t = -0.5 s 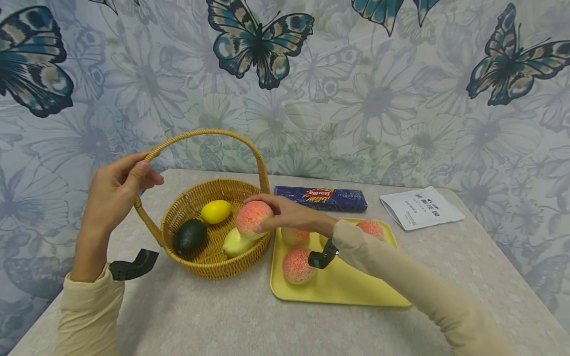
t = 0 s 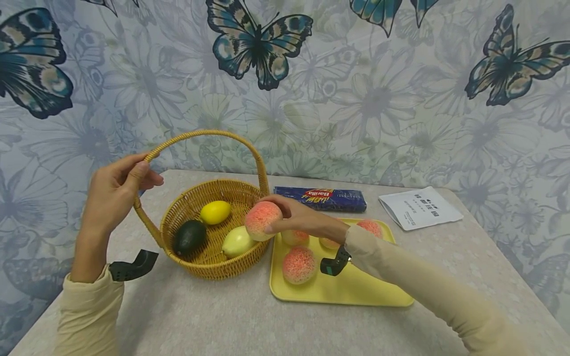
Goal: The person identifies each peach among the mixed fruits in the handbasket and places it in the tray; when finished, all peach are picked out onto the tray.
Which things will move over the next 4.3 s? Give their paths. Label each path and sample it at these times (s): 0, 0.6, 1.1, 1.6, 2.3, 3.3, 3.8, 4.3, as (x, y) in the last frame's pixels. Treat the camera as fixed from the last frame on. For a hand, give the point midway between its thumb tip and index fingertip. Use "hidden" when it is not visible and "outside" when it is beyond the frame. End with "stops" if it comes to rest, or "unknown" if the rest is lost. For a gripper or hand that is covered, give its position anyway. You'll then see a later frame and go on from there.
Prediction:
pink peach: (264, 221) (279, 230) (292, 234) (309, 237) (329, 243) (342, 262) (341, 266) (339, 266)
right hand: (255, 215) (270, 223) (283, 228) (300, 231) (320, 238) (334, 256) (332, 261) (330, 259)

